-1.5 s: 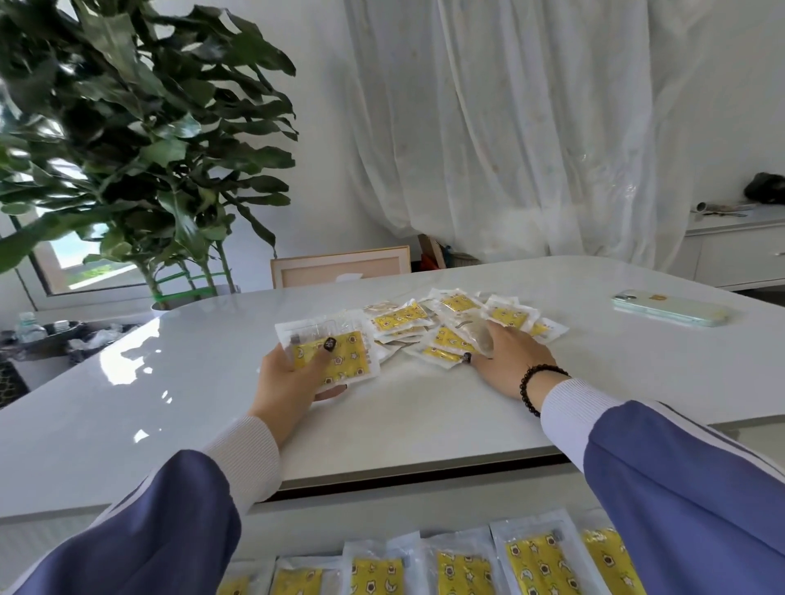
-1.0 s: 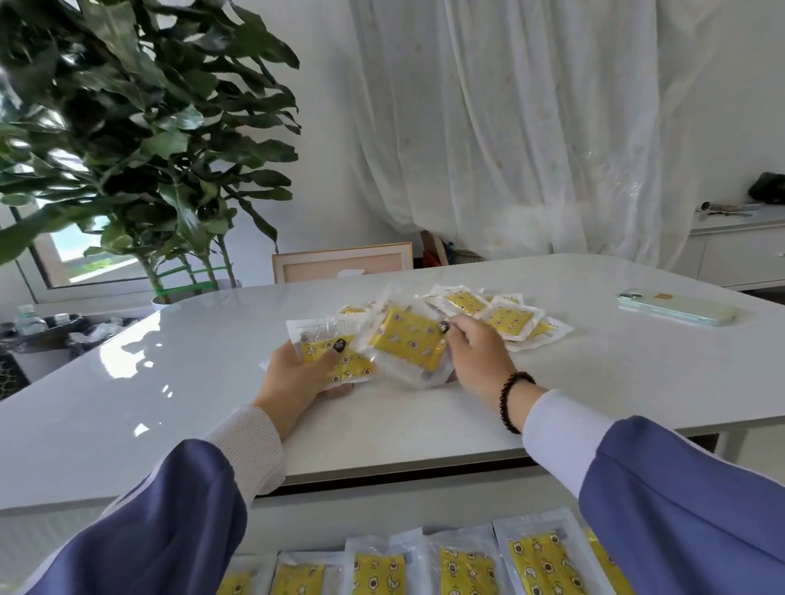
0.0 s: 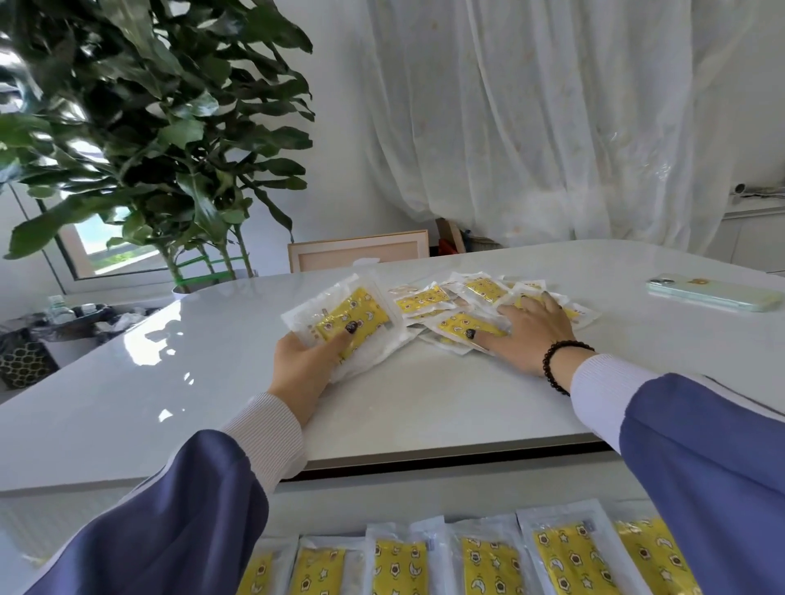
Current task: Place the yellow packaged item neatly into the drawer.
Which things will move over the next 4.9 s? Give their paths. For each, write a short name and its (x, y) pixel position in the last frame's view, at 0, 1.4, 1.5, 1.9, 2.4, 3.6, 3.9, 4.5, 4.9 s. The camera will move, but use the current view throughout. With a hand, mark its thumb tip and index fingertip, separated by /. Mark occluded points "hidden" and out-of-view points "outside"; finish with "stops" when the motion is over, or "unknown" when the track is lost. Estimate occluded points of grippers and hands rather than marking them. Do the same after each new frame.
stack of yellow packets: (350, 321) (351, 331) (350, 330) (356, 336) (357, 336) (220, 363) (182, 424) (200, 439) (172, 439)
stack of yellow packets: (525, 302) (551, 290) (551, 296) (496, 348) (495, 331) (287, 474) outside outside outside
left hand: (353, 328)/(343, 327) (357, 338)/(351, 339) (355, 338)/(351, 336) (362, 340)/(355, 335) (361, 341)/(353, 335) (223, 376)/(221, 364) (171, 441)/(179, 431) (197, 452)/(191, 453) (167, 462)/(178, 445)
right hand: (470, 334)/(498, 314) (558, 291)/(556, 288) (552, 298)/(568, 282) (492, 360)/(544, 320) (505, 350)/(502, 296) (329, 443)/(328, 435) (282, 557)/(274, 553) (270, 552)/(281, 563) (296, 536)/(302, 557)

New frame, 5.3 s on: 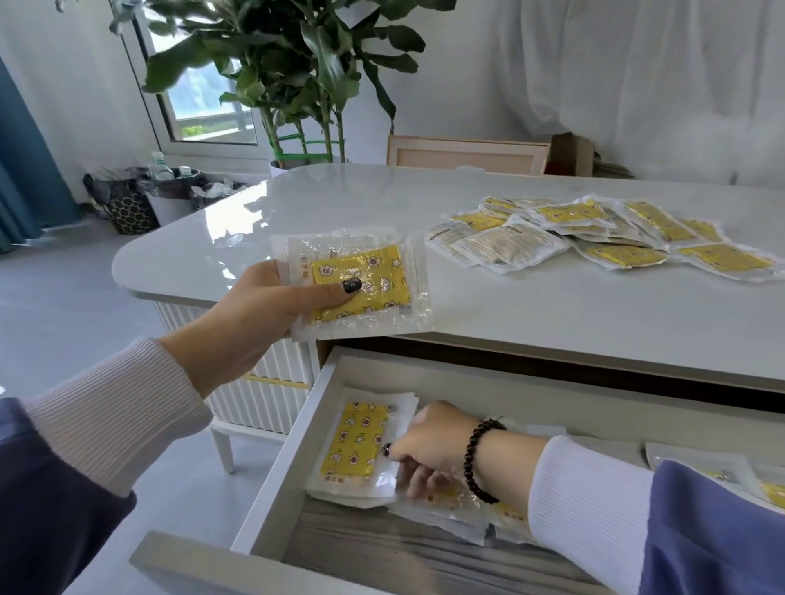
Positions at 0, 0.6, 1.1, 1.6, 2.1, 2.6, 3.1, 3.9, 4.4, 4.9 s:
stack of yellow packets: (357, 283) (354, 287) (432, 301) (431, 268) (454, 277) (489, 372) (726, 502) outside outside outside
stack of yellow packets: (358, 442) (368, 429) stops
left hand: (356, 294)/(353, 290) (377, 288)/(360, 280) (438, 305)/(436, 297) (439, 259)/(416, 211) (431, 273)/(446, 249) (488, 355)/(493, 334) (742, 472)/(730, 484) outside outside (739, 339)/(760, 350)
right hand: (394, 460)/(401, 465) (418, 423)/(426, 439) (482, 288)/(477, 220) (460, 290)/(463, 280) (476, 279)/(472, 278) (515, 343)/(516, 322) outside/(758, 441) outside outside outside

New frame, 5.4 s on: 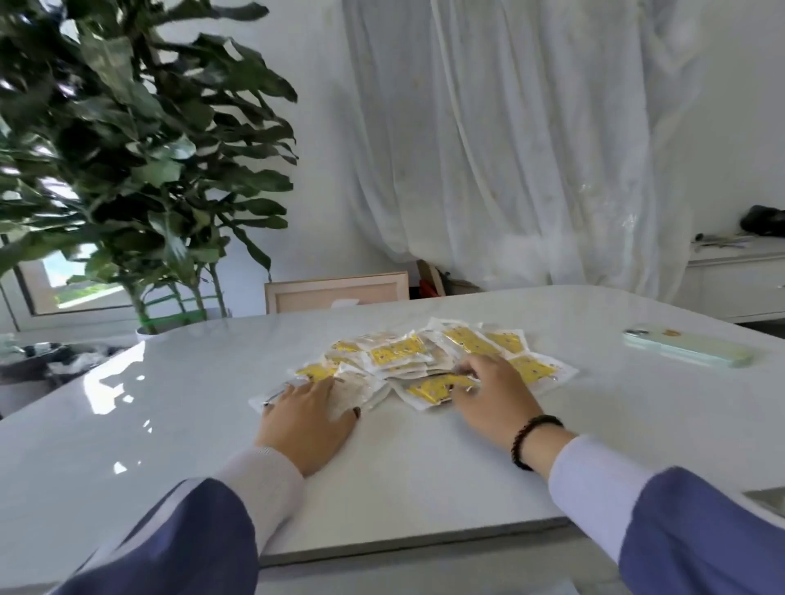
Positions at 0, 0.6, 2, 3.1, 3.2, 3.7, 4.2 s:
stack of yellow packets: (343, 393) (350, 397) (301, 374) (307, 378) (307, 377) (316, 381) (371, 402)
stack of yellow packets: (535, 371) (535, 371) (460, 396) (466, 387) (472, 391) (492, 398) (473, 401)
left hand: (354, 406)/(332, 377) (347, 407)/(335, 380) (263, 369)/(275, 387) (316, 375)/(306, 374) (317, 375)/(307, 377) (323, 381)/(314, 376) (365, 409)/(355, 379)
right hand: (453, 385)/(450, 369) (459, 354)/(455, 361) (464, 377)/(478, 350) (507, 384)/(486, 396) (494, 371)/(474, 370) (489, 434)/(484, 383) (473, 434)/(474, 395)

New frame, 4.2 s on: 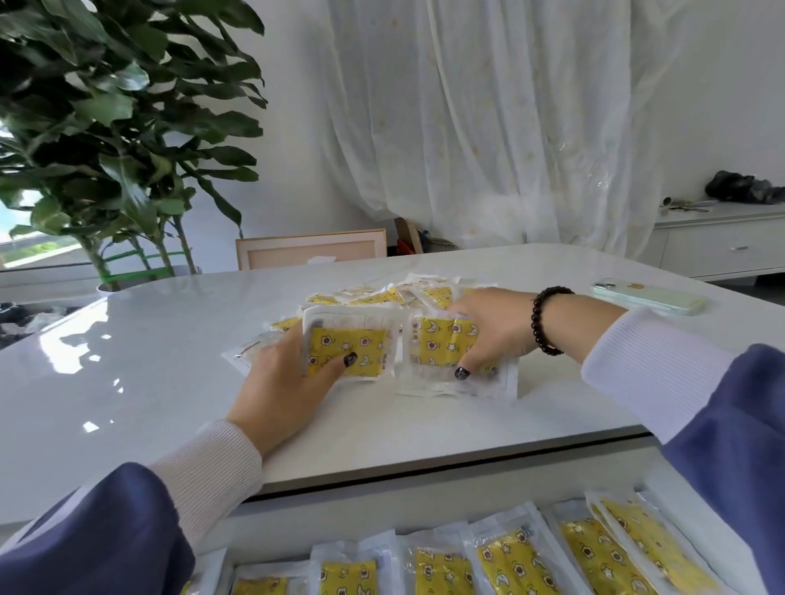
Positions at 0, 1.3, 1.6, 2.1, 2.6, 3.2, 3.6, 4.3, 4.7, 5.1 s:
stack of yellow packets: (351, 347) (459, 585) (483, 558) (515, 582) (506, 583) (497, 583) (501, 584) (508, 585) (509, 589) (485, 555)
stack of yellow packets: (451, 346) (613, 546) (610, 549) (599, 559) (592, 550) (581, 559) (577, 562) (587, 562) stops
left hand: (346, 354)/(335, 325) (485, 594)/(460, 568) (496, 546)/(472, 521) (519, 549)/(467, 504) outside/(545, 509) outside/(519, 516) outside/(522, 517) outside/(524, 514) (446, 471)/(449, 464) (309, 363)/(256, 338)
right hand: (451, 375)/(452, 340) (606, 560)/(614, 540) (605, 547)/(609, 511) (584, 550)/(576, 489) (571, 534)/(592, 502) outside/(598, 574) outside/(550, 515) outside/(577, 547) (530, 568)/(501, 528) (410, 367)/(401, 378)

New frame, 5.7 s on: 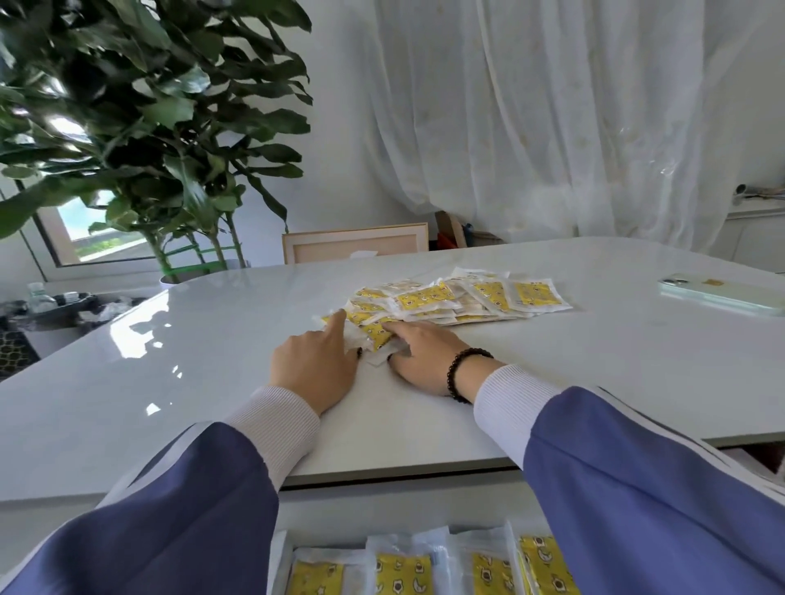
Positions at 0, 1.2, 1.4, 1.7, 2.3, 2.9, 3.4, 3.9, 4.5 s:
stack of yellow packets: (374, 334) (374, 334) (378, 340) (370, 353) (330, 345) (320, 335) (320, 339) (347, 341) (307, 329)
stack of yellow packets: (424, 297) (424, 297) (424, 297) (424, 297) (424, 297) (424, 297) (424, 297) (424, 297) (415, 314)
left hand: (354, 336)/(340, 299) (335, 313)/(345, 332) (349, 322)/(345, 312) (357, 321)/(351, 319) (284, 314)/(276, 313) (277, 353)/(304, 319) (281, 336)/(276, 316) (344, 337)/(320, 313) (265, 350)/(258, 303)
right hand: (391, 352)/(382, 321) (393, 313)/(389, 302) (399, 307)/(398, 319) (388, 324)/(390, 334) (384, 336)/(386, 342) (409, 341)/(404, 344) (432, 297)/(426, 301) (379, 346)/(359, 345) (408, 328)/(419, 314)

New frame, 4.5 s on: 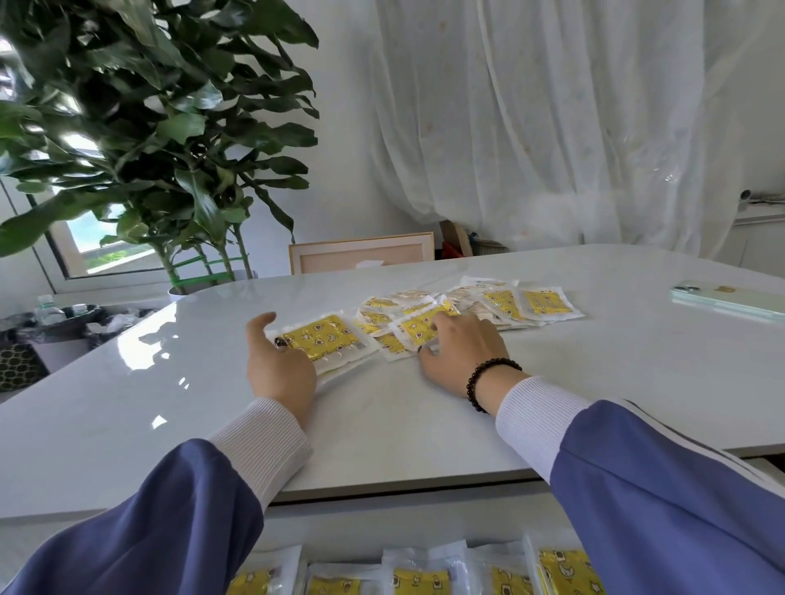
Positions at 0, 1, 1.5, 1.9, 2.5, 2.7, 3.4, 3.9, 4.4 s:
stack of yellow packets: (321, 340) (344, 356) (358, 357) (365, 353) (368, 355) (368, 355) (373, 355) (377, 354) (356, 336)
stack of yellow packets: (427, 324) (451, 353) (498, 380) (514, 391) (472, 347) (468, 354) (481, 349) (465, 346) (462, 327)
left hand: (280, 361)/(272, 314) (296, 364)/(321, 336) (351, 347)/(345, 341) (362, 353)/(353, 343) (364, 352)/(355, 343) (365, 352)/(356, 344) (368, 353)/(359, 344) (371, 356)/(363, 343) (333, 344)/(349, 325)
right hand: (422, 338)/(432, 323) (425, 386)/(435, 362) (509, 397)/(488, 397) (506, 421)/(483, 371) (475, 306)/(490, 330) (459, 318)/(490, 344) (493, 333)/(506, 335) (456, 358)/(478, 332) (462, 321)/(464, 315)

